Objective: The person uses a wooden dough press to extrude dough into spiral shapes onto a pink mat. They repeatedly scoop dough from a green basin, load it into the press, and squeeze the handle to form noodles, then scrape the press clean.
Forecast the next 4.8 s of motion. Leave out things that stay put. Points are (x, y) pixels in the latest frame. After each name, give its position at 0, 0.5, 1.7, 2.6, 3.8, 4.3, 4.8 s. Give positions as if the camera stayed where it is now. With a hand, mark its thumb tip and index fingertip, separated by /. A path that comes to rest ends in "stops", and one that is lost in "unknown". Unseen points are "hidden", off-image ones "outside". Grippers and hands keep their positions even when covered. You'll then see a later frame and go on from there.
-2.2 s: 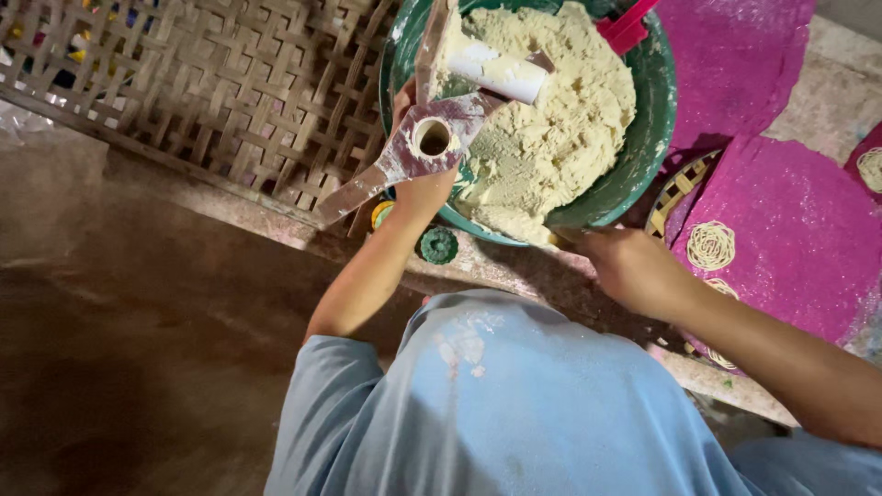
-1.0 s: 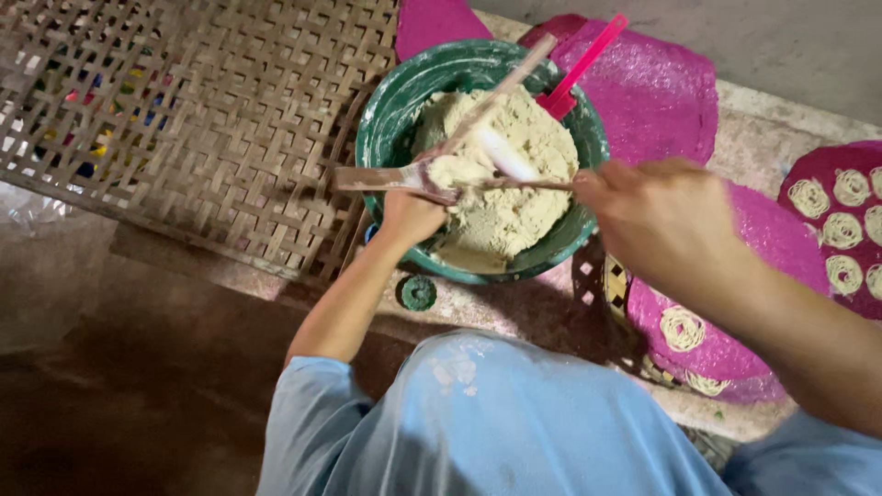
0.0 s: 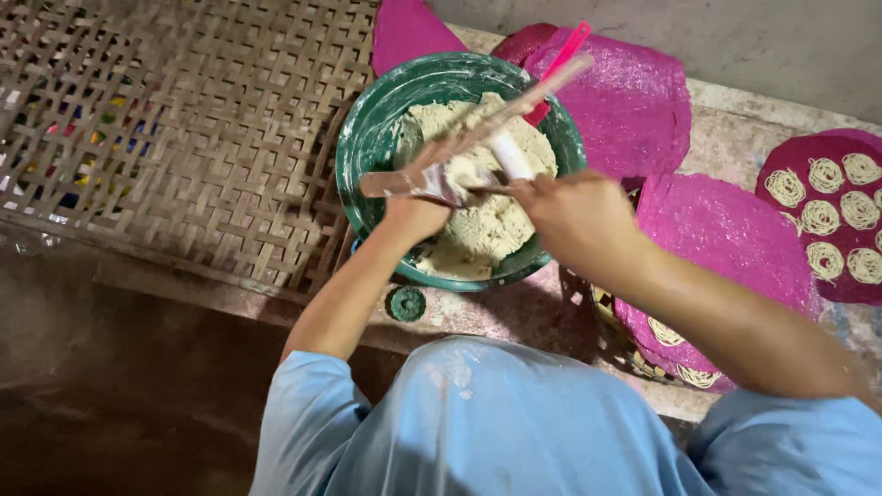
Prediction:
wooden dough press: (452, 165) (431, 115) (660, 332) (833, 351) (709, 272) (718, 261) (697, 251)
small wooden spatula: (493, 189) (481, 175) (491, 232) stops
round pink mesh mat: (717, 269) (717, 269) (717, 269) (677, 267) (720, 270) stops
round woven bamboo tray: (693, 289) (693, 289) (693, 289) (672, 290) (707, 293) stops
left hand: (467, 186)/(466, 138) (423, 133)/(408, 76) (636, 374)/(663, 327) (589, 262)/(586, 228) (634, 180)/(664, 184) (644, 169)/(674, 175) (623, 211)/(630, 234)
right hand: (542, 204)/(526, 189) (498, 205)/(495, 175) (673, 376)/(735, 346) (773, 420)/(780, 366) (759, 313)/(732, 357) (765, 301)/(744, 340) (749, 294)/(720, 305)

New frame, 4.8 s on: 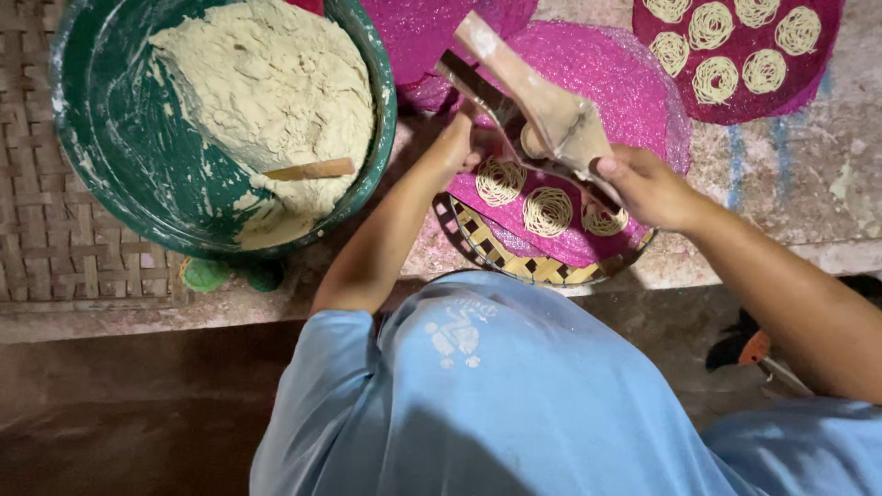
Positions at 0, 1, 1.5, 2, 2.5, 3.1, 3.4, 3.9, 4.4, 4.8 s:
wooden dough press: (549, 124) (626, 143) (604, 142) (547, 147) (537, 127) (534, 121) (542, 110) (548, 120) (542, 77) (541, 73)
round pink mesh mat: (568, 145) (554, 157) (560, 149) (568, 145) stops
round woven bamboo tray: (549, 176) (559, 181) (570, 172) stops
left hand: (472, 94)/(495, 116) (461, 201)/(466, 181) (468, 196)/(437, 158) (423, 52)/(461, 58) (410, 44)/(445, 53) (443, 43)/(485, 60) (488, 134)/(484, 92) (417, 9)/(477, 13) outside/(446, 10) outside/(445, 2)
right hand: (602, 162)/(585, 179) (682, 193)/(646, 212) (656, 185)/(615, 200) (598, 173)/(599, 215) (577, 158)/(589, 193) (580, 153)/(587, 181) (579, 143)/(584, 171) (602, 129)/(591, 181) (582, 88)/(596, 130) (583, 80)/(598, 127)

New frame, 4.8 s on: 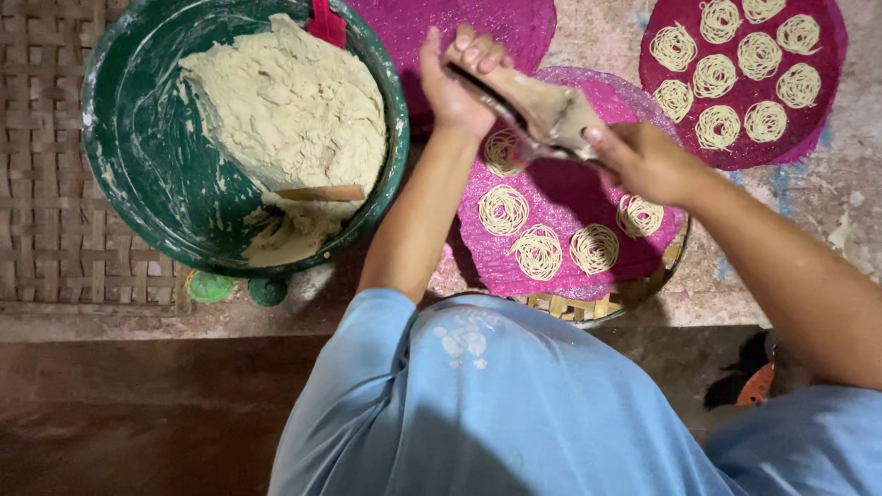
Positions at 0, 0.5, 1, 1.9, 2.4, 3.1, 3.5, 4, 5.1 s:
wooden dough press: (549, 117) (557, 94) (606, 76) (575, 58) (594, 47) (645, 40) (436, 314) (234, 286) (158, 191)
left hand: (431, 22)/(460, 48) (472, 52)/(513, 80) (505, 128)/(502, 88) outside outside (548, 90)/(544, 15) (477, 297)/(488, 278) (202, 293)/(231, 271) (190, 180)/(119, 143)
right hand: (589, 126)/(602, 170) (597, 115)/(604, 147) (646, 111)/(630, 147) (620, 76)/(620, 99) (641, 65)/(644, 97) (647, 92)/(658, 91) (553, 301)/(579, 260) (384, 345)/(395, 302) (375, 214)/(344, 198)

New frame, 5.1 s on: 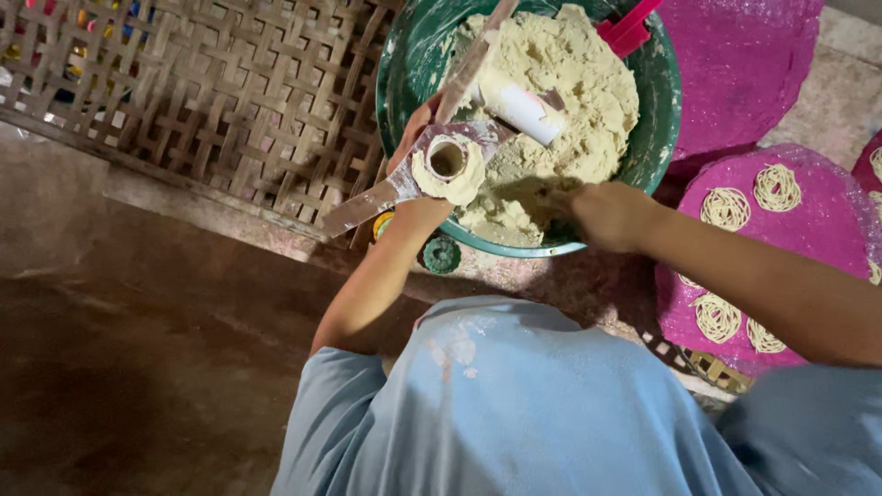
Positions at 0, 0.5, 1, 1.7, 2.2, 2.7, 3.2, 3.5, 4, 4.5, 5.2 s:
wooden dough press: (452, 145) (457, 135) (515, 154) (497, 83) (526, 116) (488, 135) (452, 92) (453, 75) (696, 217) (842, 403) outside
small wooden spatula: (551, 201) (584, 240) (582, 189) (578, 125) (579, 156) (552, 162) (548, 116) (515, 149) (494, 181) stops
left hand: (481, 145)/(449, 90) (497, 159)/(472, 96) (544, 193)/(548, 143) (520, 116)/(518, 33) (519, 120)/(507, 65) (498, 159)/(513, 108) (481, 118)/(471, 60) (469, 96)/(413, 21) (612, 255)/(627, 258) (787, 375)/(806, 334) outside
right hand: (586, 227)/(552, 200) (620, 259)/(607, 241) (588, 202)/(583, 189) (592, 167)/(586, 131) (601, 174)/(586, 161) (660, 198)/(644, 180) (619, 167)/(613, 136) (542, 186)/(538, 153) (845, 227)/(810, 122) outside outside/(826, 370)

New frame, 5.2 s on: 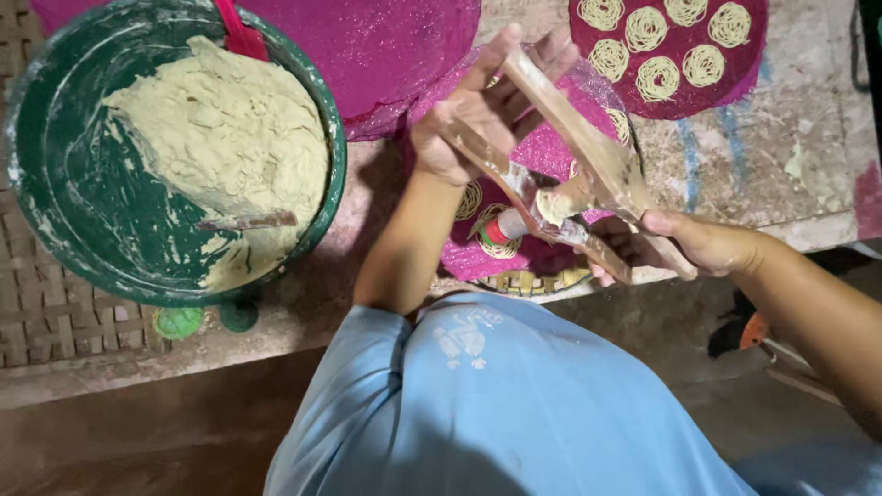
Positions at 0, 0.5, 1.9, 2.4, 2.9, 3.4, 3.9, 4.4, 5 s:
wooden dough press: (572, 193) (551, 155) (599, 99) (617, 123) (615, 101) (622, 79) (629, 61) (593, 95) (579, 37)
left hand: (442, 111)/(505, 26) (449, 58)/(471, 56) (484, 171)/(486, 126) (520, 15)/(555, 13) (524, 3)/(542, 11) outside (553, 97)/(542, 65) outside outside
right hand: (653, 218)/(585, 235) (605, 186)/(594, 228) (636, 142)/(614, 171) (672, 148)/(640, 193) (657, 124)/(665, 173) (660, 113)/(665, 148) (667, 99)/(656, 128) (646, 100)/(618, 144) (622, 47)/(629, 92)

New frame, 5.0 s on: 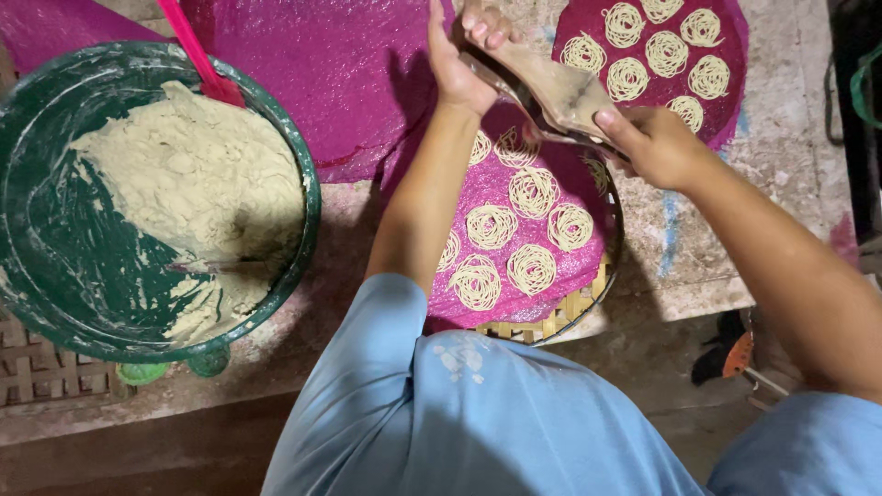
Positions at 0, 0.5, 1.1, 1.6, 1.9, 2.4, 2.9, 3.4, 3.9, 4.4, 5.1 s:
wooden dough press: (558, 96) (562, 81) (623, 53) (675, 261) (641, 287) (654, 296) (654, 296) (654, 296) (654, 296) (643, 280) (685, 292)
round pink mesh mat: (496, 211) (496, 211) (496, 211) (496, 211) (496, 211) (503, 221) (493, 212) (748, 157) (768, 175) (757, 170) (757, 170)
left hand: outside/(466, 22) outside (504, 87)/(500, 43) (375, 226)/(361, 196) (399, 160)/(384, 131) (438, 140)/(437, 129) (430, 138)/(427, 135) (696, 98)/(692, 93) (631, 52)/(660, 23) (418, 138)/(379, 76) (382, 128)/(382, 127)
right hand: (599, 113)/(608, 152) (606, 100)/(616, 118) (646, 87)/(631, 123) (669, 293)/(698, 309) (641, 317)/(682, 322) (608, 243)/(622, 238) (621, 210)/(625, 212) outside (808, 221)/(859, 199) (648, 338)/(694, 300) (675, 341)/(693, 331)

